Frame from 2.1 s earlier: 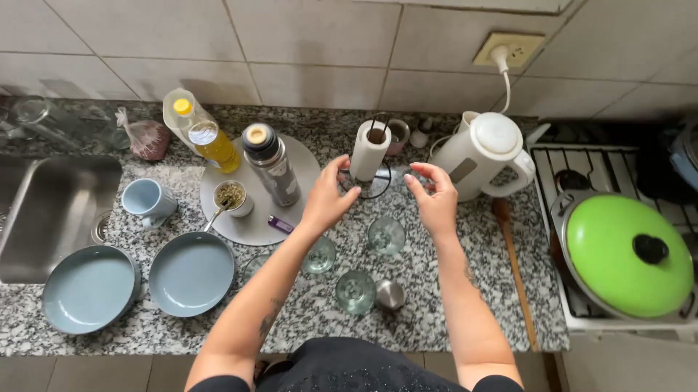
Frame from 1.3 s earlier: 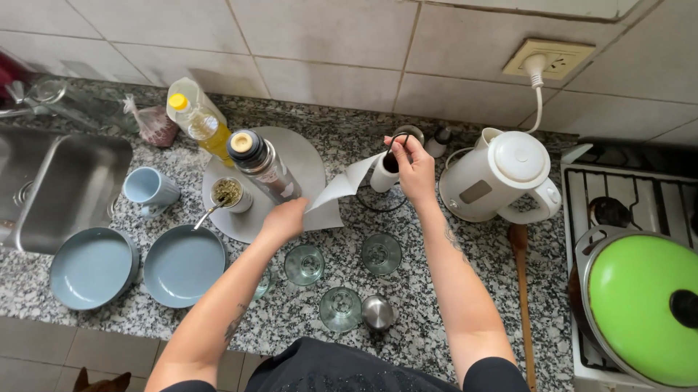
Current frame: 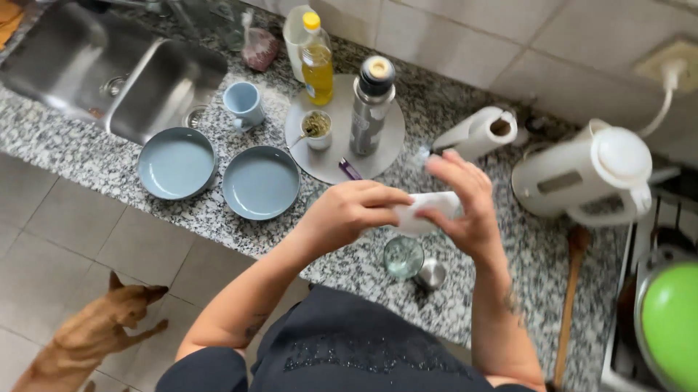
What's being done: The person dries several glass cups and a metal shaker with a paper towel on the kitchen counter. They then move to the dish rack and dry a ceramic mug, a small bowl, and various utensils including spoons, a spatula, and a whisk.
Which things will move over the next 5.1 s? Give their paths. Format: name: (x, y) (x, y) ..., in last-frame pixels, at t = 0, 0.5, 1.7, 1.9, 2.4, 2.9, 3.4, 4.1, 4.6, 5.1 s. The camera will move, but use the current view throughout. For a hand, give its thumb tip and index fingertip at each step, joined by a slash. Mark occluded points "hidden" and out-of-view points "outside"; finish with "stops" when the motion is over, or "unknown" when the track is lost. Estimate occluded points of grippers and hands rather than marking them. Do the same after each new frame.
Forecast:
white paper towel sheet: (425, 211) (493, 292) (490, 251) (485, 253) (510, 258) (508, 256) (513, 268) (520, 265) (537, 258) (514, 282)
clear drinking glass: (402, 257) (402, 257) (466, 234) (470, 233) (497, 243) (500, 244) (509, 252) (510, 248) (526, 252) (504, 258)
left hand: (394, 208)/(393, 220) (373, 287)/(374, 244) (448, 204)/(467, 219) (476, 222)/(468, 222) (490, 277)/(495, 213) (488, 279)/(497, 232) (502, 262)/(499, 228) (511, 240)/(502, 223) (506, 277)/(525, 265) (489, 246)/(489, 232)
right hand: (412, 212)/(430, 166) (491, 307)/(497, 315) (471, 274)/(486, 269) (455, 267)/(476, 265) (475, 271)/(494, 263) (493, 278)/(499, 271) (520, 290)/(511, 272) (507, 278)/(514, 271) (563, 242)/(535, 254) (540, 250)/(492, 256)

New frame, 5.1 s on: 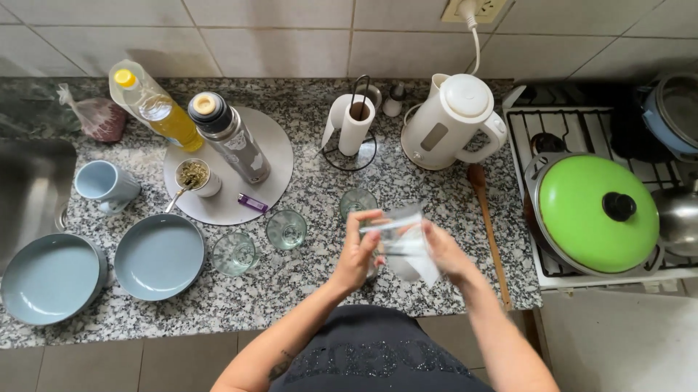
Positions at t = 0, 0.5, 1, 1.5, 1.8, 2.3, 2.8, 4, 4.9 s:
white paper towel sheet: (412, 250) (429, 245) (440, 214) (396, 188) (378, 233) (372, 252) (389, 258) (377, 243) (408, 265)
clear drinking glass: (395, 233) (414, 223) (407, 216) stops
clear drinking glass: (358, 205) (358, 205) (353, 196) (369, 205) (358, 230) (362, 240) (374, 231) (370, 218) (354, 256)
left hand: (380, 228)/(381, 212) (356, 233)/(335, 196) (371, 216)/(349, 190) (372, 216)/(365, 186) (355, 225)/(370, 212) (330, 194)/(358, 224) (358, 256)/(357, 208) (352, 195)/(355, 194) (360, 277)/(386, 260)
right hand: (417, 215)/(391, 233) (422, 219)/(428, 228) (441, 188)/(447, 190) (375, 242)/(397, 192) (374, 264)/(373, 243) (354, 257)/(342, 250) (353, 277)/(355, 260) (354, 252)/(357, 244) (374, 282)/(383, 274)

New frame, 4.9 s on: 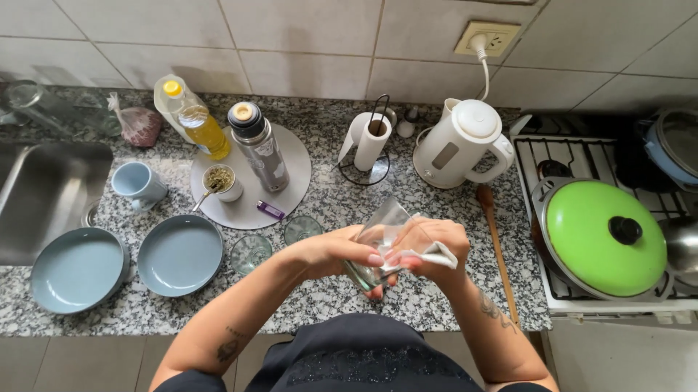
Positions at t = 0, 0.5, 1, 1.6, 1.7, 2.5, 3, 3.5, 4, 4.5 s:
white paper towel sheet: (428, 254) (409, 223) (429, 223) (402, 218) (401, 213) (386, 226) (384, 243) (406, 189) (379, 266) (395, 256)
clear drinking glass: (378, 244) (382, 216) (392, 241) (383, 208) (382, 203) (378, 220) (359, 204) (382, 227) (371, 254) (379, 246)
left hand: (384, 260)/(406, 252) (392, 251)/(376, 187) (401, 264)/(415, 235) (390, 241)/(371, 182) (376, 226)/(368, 176) (342, 199)/(385, 195) (359, 201)/(367, 188) (397, 252)/(385, 198) (369, 227)/(363, 239) (359, 265)/(362, 197)
right hand: (396, 266)/(403, 264) (396, 213)/(398, 234) (414, 260)/(418, 207) (389, 208)/(399, 224) (388, 198)/(392, 222) (376, 245)/(377, 173) (388, 244)/(386, 182) (440, 205)/(407, 187) (377, 267)/(348, 256) (369, 274)/(363, 249)

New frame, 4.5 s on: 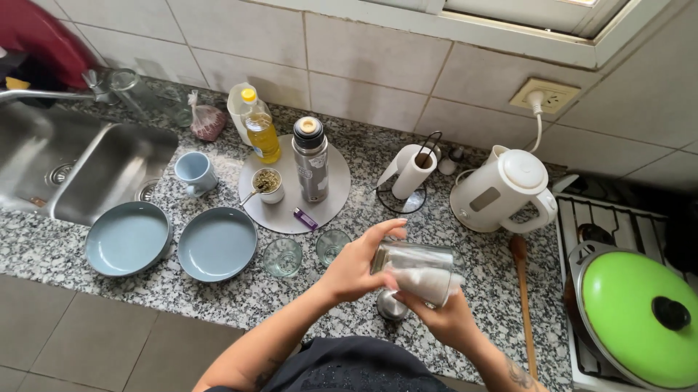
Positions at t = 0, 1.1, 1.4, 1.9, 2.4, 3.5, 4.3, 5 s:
white paper towel sheet: (425, 284) (399, 233) (394, 237) (410, 227) (381, 243) (380, 299) (391, 264) (391, 262)
clear drinking glass: (414, 270) (405, 220) (403, 222) stops
clear drinking glass: (333, 246) (333, 246) (333, 246) (336, 238) (372, 229) (379, 292) (388, 266) (390, 267)
left hand: (395, 283)/(404, 221) (333, 285)/(324, 268) (345, 280)/(307, 249) (356, 256)/(330, 232) (367, 231)/(375, 217) (379, 270)/(377, 270) (379, 236)/(384, 246) (375, 230)/(388, 241)
right hand: (398, 297)/(395, 272) (395, 245)/(402, 240) (395, 245)/(400, 245) (404, 225)/(406, 219) (372, 269)/(374, 227) (375, 311)/(351, 289) (386, 283)/(363, 265) (383, 288)/(369, 261)

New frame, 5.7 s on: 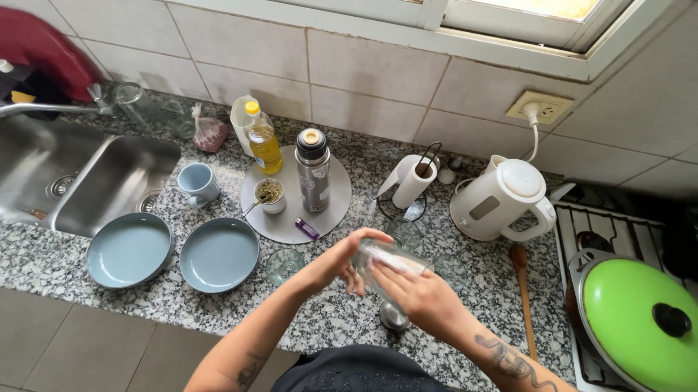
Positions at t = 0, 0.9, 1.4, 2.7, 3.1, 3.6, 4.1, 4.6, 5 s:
white paper towel sheet: (395, 265) (391, 269) (386, 289) (391, 278) (388, 260) (388, 287) (401, 287) (399, 302) (456, 281)
clear drinking glass: (393, 270) (388, 275) (392, 263) (391, 267) (391, 264) (391, 266) (393, 268) (382, 296) (357, 290)
left hand: (357, 239)/(390, 244) (372, 234)/(388, 260) (372, 259)/(376, 237) (383, 248)/(381, 242) (367, 280)/(380, 236) (382, 256)/(381, 239) (384, 305)/(374, 264) (388, 334)/(384, 281) (370, 318)/(353, 279)
right hand: (397, 289)/(370, 273) (399, 286)/(368, 272) (371, 302)/(358, 269) (393, 291)/(364, 260) (382, 300)/(364, 273) (372, 298)/(360, 269) (403, 303)/(398, 284) (402, 322)/(400, 306) (456, 292)/(459, 276)

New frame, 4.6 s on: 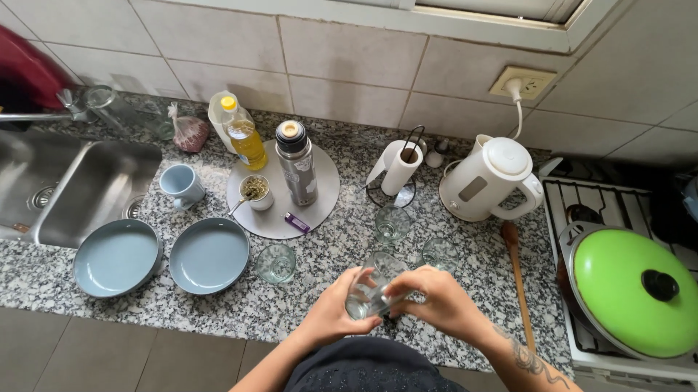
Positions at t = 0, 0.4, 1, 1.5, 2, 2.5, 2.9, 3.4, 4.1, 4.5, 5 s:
paper towel roll on black wire holder: (399, 170) (399, 170) (399, 170) (399, 170) (405, 171) (418, 177) (408, 177) stops
white paper towel sheet: (388, 292) (444, 266) (460, 259) (437, 221) hidden hidden hidden hidden hidden (409, 255) hidden
white paper towel sheet: hidden hidden hidden hidden (373, 167) (362, 178) (344, 205) (350, 228) (388, 272) (340, 306) (288, 309)
clear drinking glass: (373, 286) (350, 282) (354, 268) stops
left hand: (379, 324)/(373, 272) (363, 308)/(345, 271) (371, 288)/(344, 252) (351, 213)/(335, 181) (352, 167)/(363, 159) (346, 183)/(344, 184) (334, 197)/(325, 194) (338, 246)/(322, 214) (349, 270)/(363, 259) (310, 324)/(312, 308) (221, 314)/(239, 284)
right hand: (392, 311)/(390, 295) (445, 278)/(446, 261) (467, 271)/(466, 258) (437, 206)/(436, 199) (406, 172)/(419, 156) (423, 176)/(427, 166) (389, 184)/(407, 157) (375, 225)/(369, 215) (408, 246)/(403, 242) (423, 269)/(404, 251) (299, 323)/(305, 308)

